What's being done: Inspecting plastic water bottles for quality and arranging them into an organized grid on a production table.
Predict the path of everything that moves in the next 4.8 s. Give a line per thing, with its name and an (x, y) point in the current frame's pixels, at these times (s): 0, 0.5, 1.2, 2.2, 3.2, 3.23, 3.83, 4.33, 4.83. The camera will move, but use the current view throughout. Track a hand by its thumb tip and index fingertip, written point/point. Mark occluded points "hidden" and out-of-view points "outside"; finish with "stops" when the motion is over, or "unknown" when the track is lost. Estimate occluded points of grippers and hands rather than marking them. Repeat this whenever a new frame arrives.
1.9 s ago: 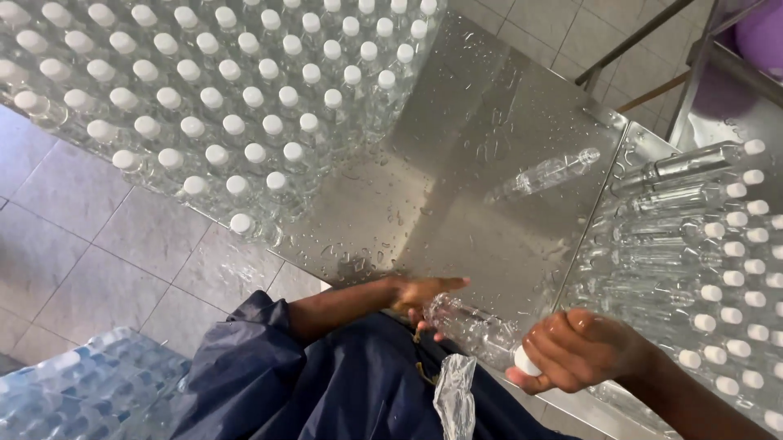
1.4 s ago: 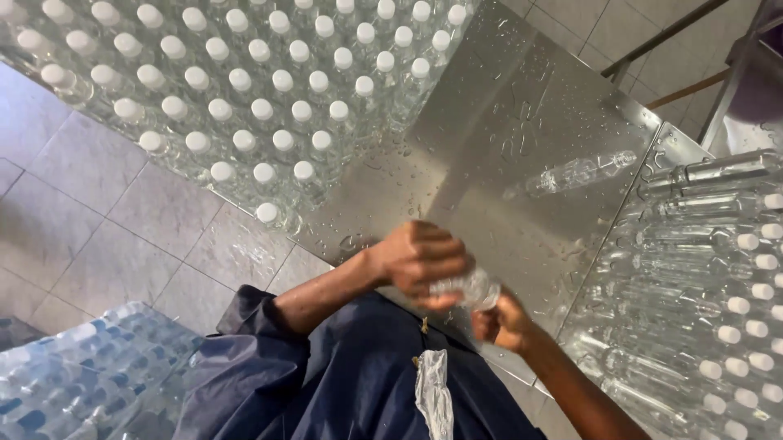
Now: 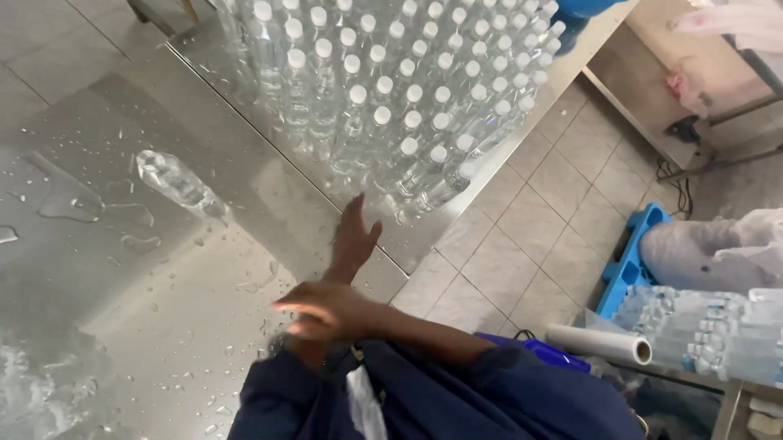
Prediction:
clear plastic water bottle: (390, 172) (378, 194) (222, 300) (233, 400) (275, 343) (264, 345) outside hidden hidden
left hand: (379, 223)/(361, 196) (387, 204)/(366, 187) (248, 292)/(218, 292) (188, 345)/(249, 331) (217, 361)/(257, 337) (205, 378)/(241, 348) outside/(157, 428) (213, 305)/(226, 302) (519, 152)/(527, 128)
right hand: (292, 334)/(274, 308) (431, 238)/(424, 231) (229, 291)/(198, 298) (239, 439)/(248, 388) (305, 350)/(314, 314) (289, 335)/(309, 306) outside (329, 322)/(301, 308) (607, 4)/(598, 12)

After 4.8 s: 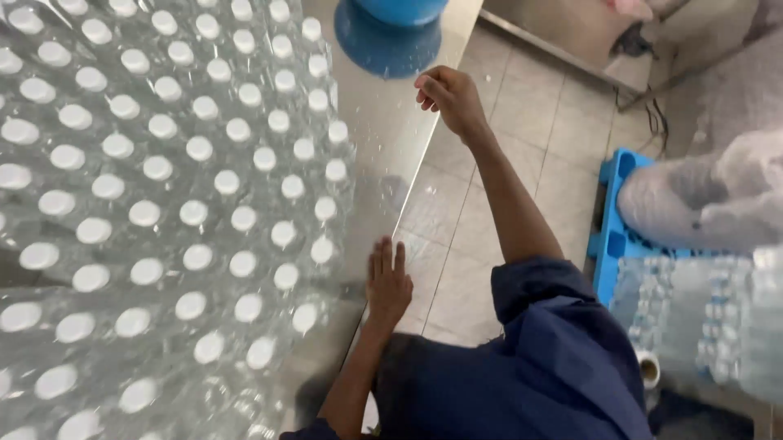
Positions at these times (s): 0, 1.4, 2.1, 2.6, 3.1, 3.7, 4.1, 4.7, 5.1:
white bottle cap: hidden outside outside (507, 395) (486, 208) hidden hidden hidden hidden
left hand: (403, 275)/(400, 246) (406, 217)/(401, 186) outside outside (323, 420)/(335, 412) (396, 211)/(394, 180) (408, 195)/(406, 174) (327, 313)/(310, 283) outside
right hand: (422, 82)/(417, 91) outside outside (511, 405)/(517, 398) (496, 196)/(468, 197) outside outside (335, 273)/(350, 294) outside/(126, 431)

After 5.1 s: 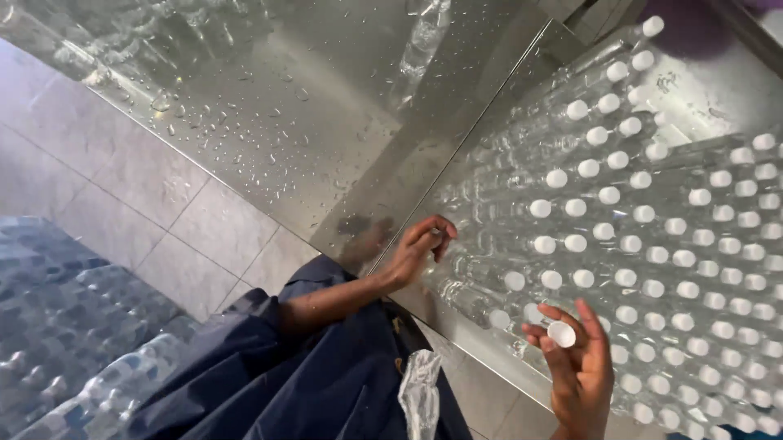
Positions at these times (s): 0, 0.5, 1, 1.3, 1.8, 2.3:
clear plastic water bottle: (487, 196) (487, 196) (483, 192) (484, 194) (486, 186) (496, 160)
white bottle cap: (560, 334) (522, 185) (506, 185) (508, 192) (512, 189) (519, 168)
left hand: (441, 239)/(454, 244) (489, 213)/(493, 164) (477, 214)/(499, 185) (476, 212)/(503, 187) (480, 205)/(509, 171) (536, 122)/(538, 139)
right hand: (545, 341)/(570, 311) (507, 185)/(516, 177) (500, 183)/(497, 173) (502, 191)/(501, 183) (503, 185)/(503, 179) (519, 172)/(526, 160)

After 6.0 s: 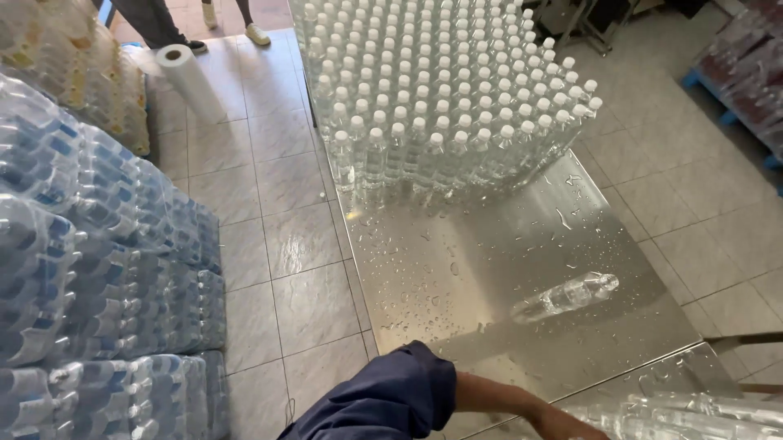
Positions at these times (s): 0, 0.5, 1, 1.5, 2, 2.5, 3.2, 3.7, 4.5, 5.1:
clear plastic water bottle: hidden (571, 420) (499, 374) (423, 231) (429, 262) (453, 266) (472, 246) (422, 254) (441, 299) (435, 296)
white bottle cap: hidden (602, 427) (534, 376) (439, 198) (465, 233) (490, 241) (496, 231) (444, 263) (470, 340) (443, 320)
left hand: outside outside/(574, 402) (485, 397)/(511, 352) (410, 238)/(420, 222) (433, 244)/(440, 254) (454, 264)/(466, 254) (440, 192)/(485, 202) (423, 229)/(413, 237) (432, 240)/(438, 262) (457, 247)/(440, 287)

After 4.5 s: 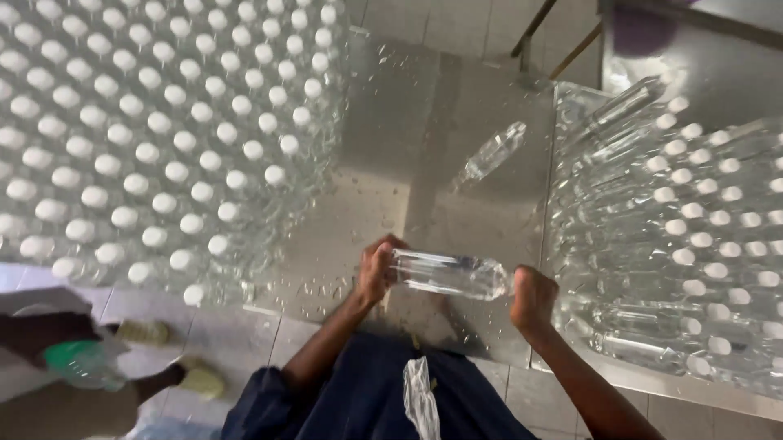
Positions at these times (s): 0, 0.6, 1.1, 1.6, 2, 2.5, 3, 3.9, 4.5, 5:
clear plastic water bottle: (450, 274) (455, 285) (428, 252) (295, 229) (285, 224) stops
clear plastic water bottle: hidden hidden hidden hidden hidden (608, 206) (608, 206) (436, 204) (418, 217) (454, 245)
white bottle cap: (514, 281) (494, 301) (387, 255) (285, 211) (268, 204) stops
left hand: (394, 248)/(413, 252) (415, 227)/(442, 269) (405, 251)/(400, 225) (317, 255)/(317, 255) (301, 244)/(301, 236) (543, 263)/(550, 244) (599, 224)/(606, 193) (441, 216)/(432, 201) (429, 244)/(413, 198) (411, 228)/(432, 239)
right hand: (510, 279)/(510, 287) (485, 306)/(506, 283) (459, 243)/(467, 259) (272, 220)/(306, 217) (342, 258)/(361, 265) (482, 305)/(484, 318) (518, 349)/(515, 359) (473, 214)/(477, 209) (436, 213)/(432, 194) (486, 263)/(500, 240)

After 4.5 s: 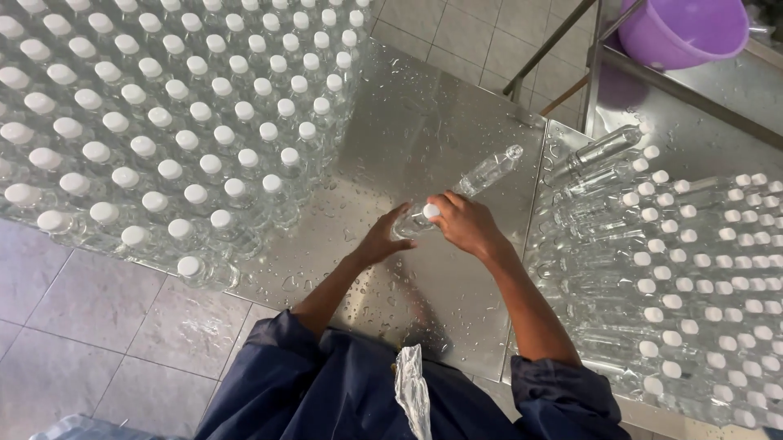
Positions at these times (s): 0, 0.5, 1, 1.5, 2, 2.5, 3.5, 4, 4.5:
clear plastic water bottle: (414, 221) (447, 250) (467, 239) (443, 338) (392, 301) (320, 253) hidden hidden (284, 202)
left hand: (421, 248)/(410, 204) (404, 231)/(423, 245) (396, 207)/(418, 220) (433, 376)/(457, 346) (388, 266)/(396, 274) (288, 245)/(314, 244) (298, 224)/(302, 230) (347, 229)/(347, 249) (454, 238)/(445, 252)
right hand: (432, 219)/(431, 200) (481, 265)/(495, 246) (542, 240)/(544, 262) (433, 330)/(449, 342) (405, 271)/(428, 272) (312, 231)/(342, 233) unknown

